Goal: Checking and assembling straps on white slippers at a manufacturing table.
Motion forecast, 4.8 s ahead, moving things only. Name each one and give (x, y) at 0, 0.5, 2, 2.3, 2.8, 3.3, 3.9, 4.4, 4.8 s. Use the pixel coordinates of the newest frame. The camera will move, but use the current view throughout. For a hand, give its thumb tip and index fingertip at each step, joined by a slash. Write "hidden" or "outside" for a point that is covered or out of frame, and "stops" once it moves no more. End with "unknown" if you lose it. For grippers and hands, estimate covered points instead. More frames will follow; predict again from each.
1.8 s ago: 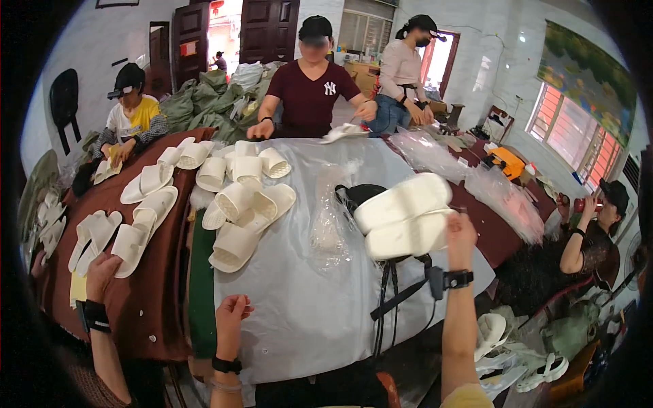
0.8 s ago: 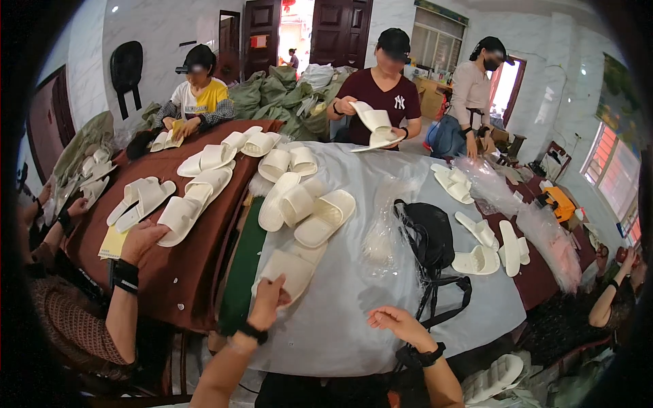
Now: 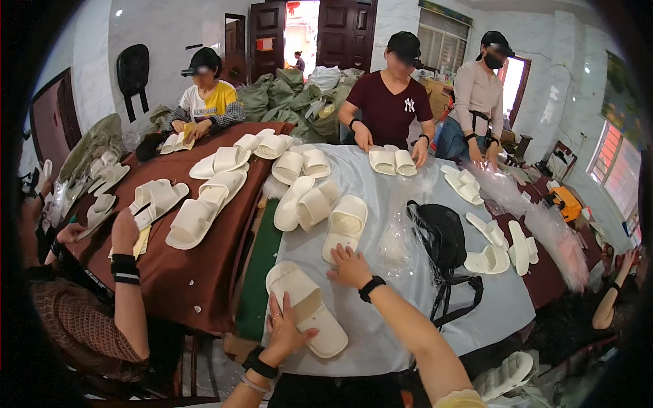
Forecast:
white slide slipper: (305, 308) (320, 314) (338, 314) stops
white slide slipper: (345, 228) (367, 307) (383, 314) stops
thin clear plastic tie: hidden hidden (392, 358) (383, 364) (398, 328) (386, 329) (362, 344) (366, 347) (380, 320)
left hand: (316, 332)/(281, 293) (315, 345)/(294, 307) (369, 372)/(365, 349) (376, 370)/(383, 363) outside (296, 352)/(327, 369) (359, 345)/(357, 342) (371, 351)/(366, 351) (366, 336)/(368, 343)
right hand: (330, 274)/(335, 251) (375, 379)/(366, 355) (405, 360)/(396, 361) (391, 354)/(382, 353) (414, 320)/(405, 317) (399, 327)/(391, 325) (374, 349)/(364, 346) (374, 344)/(368, 341) (401, 296)/(396, 291)

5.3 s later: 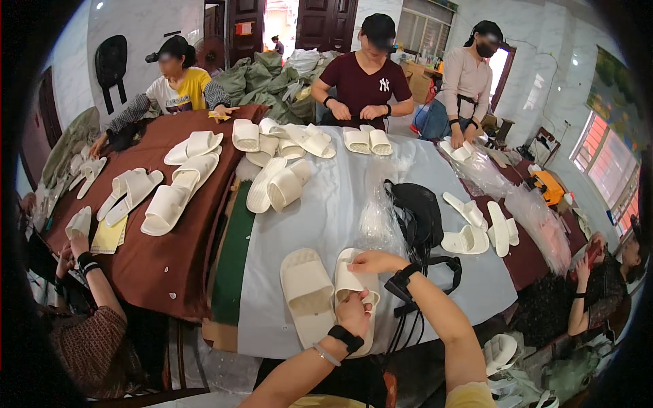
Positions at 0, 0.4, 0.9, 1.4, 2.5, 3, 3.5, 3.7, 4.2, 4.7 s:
white slide slipper: (308, 296) (308, 296) (308, 296) (308, 296) (309, 297) (311, 308) (312, 326) stops
white slide slipper: (357, 291) (356, 288) (349, 302) (349, 302) (349, 302) (356, 315) (359, 324) (361, 319) stops
thin clear plastic tie: (353, 279) (349, 276) (352, 275) (334, 283) (319, 283) (321, 261) (330, 274) (327, 277) stops
left hand: (357, 293)/(362, 293) (357, 289)/(357, 285) (346, 305)/(349, 307) (303, 316)/(303, 315) (318, 290)/(319, 286) (315, 275)/(313, 267) (325, 273)/(325, 273) (321, 273)/(322, 271) (325, 281)/(325, 278) (326, 281)/(322, 280)
right hand: (349, 266)/(356, 268) (347, 271)/(351, 271) (356, 252)/(355, 250) (361, 241)/(356, 241) (312, 272)/(318, 271) (322, 255)/(321, 253) (342, 264)/(340, 252) (337, 276)/(343, 251) (330, 285)/(345, 252) (329, 288)/(343, 255)

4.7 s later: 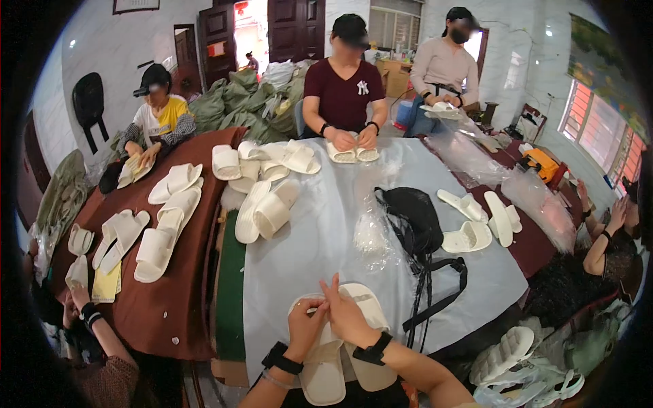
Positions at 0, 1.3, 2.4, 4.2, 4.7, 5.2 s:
right hand: (331, 310)/(340, 276) (334, 304)/(335, 300) (334, 305)/(334, 302) (327, 308)/(329, 306) stops

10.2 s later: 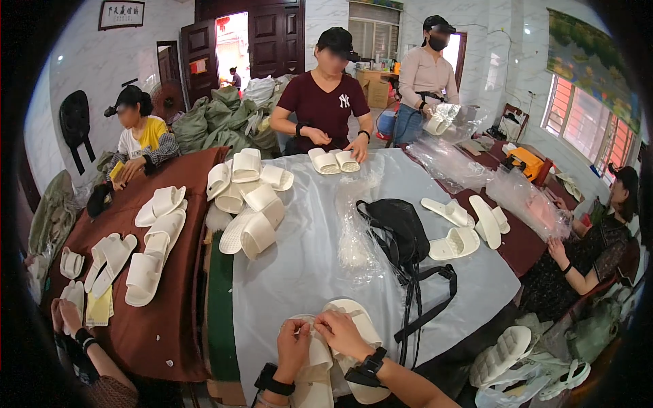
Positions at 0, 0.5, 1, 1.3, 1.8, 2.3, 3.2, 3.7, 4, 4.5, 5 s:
white slide slipper: (315, 367) (315, 367) (315, 367) (315, 367) (315, 367) (315, 367) (315, 367) (300, 359) (309, 354) (446, 227) (470, 210)
white slide slipper: (357, 347) (357, 347) (357, 347) (357, 347) (357, 347) (357, 347) (357, 347) (353, 347) (352, 341) (490, 201) (441, 196)
left hand: (309, 326)/(304, 326) (302, 320)/(301, 319) outside (229, 377)/(240, 377) (110, 251)/(119, 250) (218, 366)/(224, 367) (272, 378)/(266, 368) (313, 371)/(280, 352) (314, 376)/(278, 350) (279, 355)/(260, 328) (233, 239)/(240, 241)
right hand: (317, 327)/(319, 324) (324, 322)/(324, 315) outside (439, 387)/(439, 388) (434, 368)/(437, 368) (438, 368)/(442, 369) (430, 349)/(431, 354) (329, 367)/(339, 347) (325, 350)/(339, 352) (467, 219)/(472, 229) (472, 292)/(472, 364)

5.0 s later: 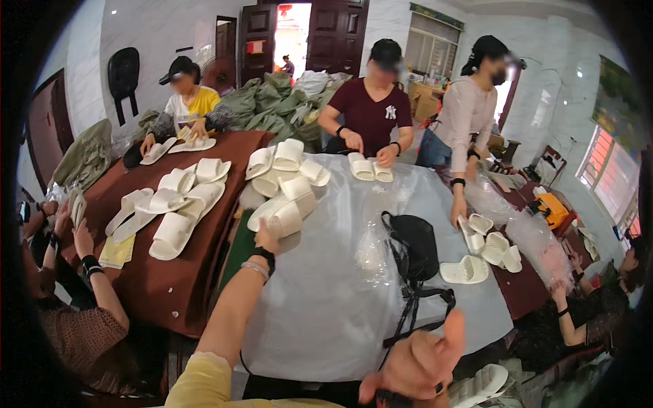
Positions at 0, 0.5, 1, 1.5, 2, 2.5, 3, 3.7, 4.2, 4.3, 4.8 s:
white slide slipper: (265, 214) (271, 220) (263, 256) (254, 303) (260, 332) (286, 338) (292, 333) stops
white slide slipper: (288, 219) (300, 223) (291, 275) (284, 307) (329, 349) (336, 336) stops
thin clear plastic tie: hidden hidden hidden hidden hidden hidden (412, 303) (366, 387) (320, 385) (316, 385) (306, 380)
left hand: (263, 218)/(269, 221) (263, 227)/(269, 230) (253, 266)/(264, 262) (259, 325)/(276, 312) (237, 309)/(256, 321) (284, 355)/(267, 333) (285, 363)/(277, 342) (344, 382)/(351, 380) (283, 333)/(296, 340) (281, 335)/(292, 341) (298, 373)/(306, 381)
right hand: (456, 311)/(439, 371) (481, 361)/outside (465, 407)/outside (277, 361)/(297, 320) (336, 327)/(337, 316) (353, 355)/(358, 333) (414, 308)/(417, 307) (382, 391)/(381, 390) (355, 404)/(357, 407) (357, 392)/(355, 391) (373, 343)/(370, 345)

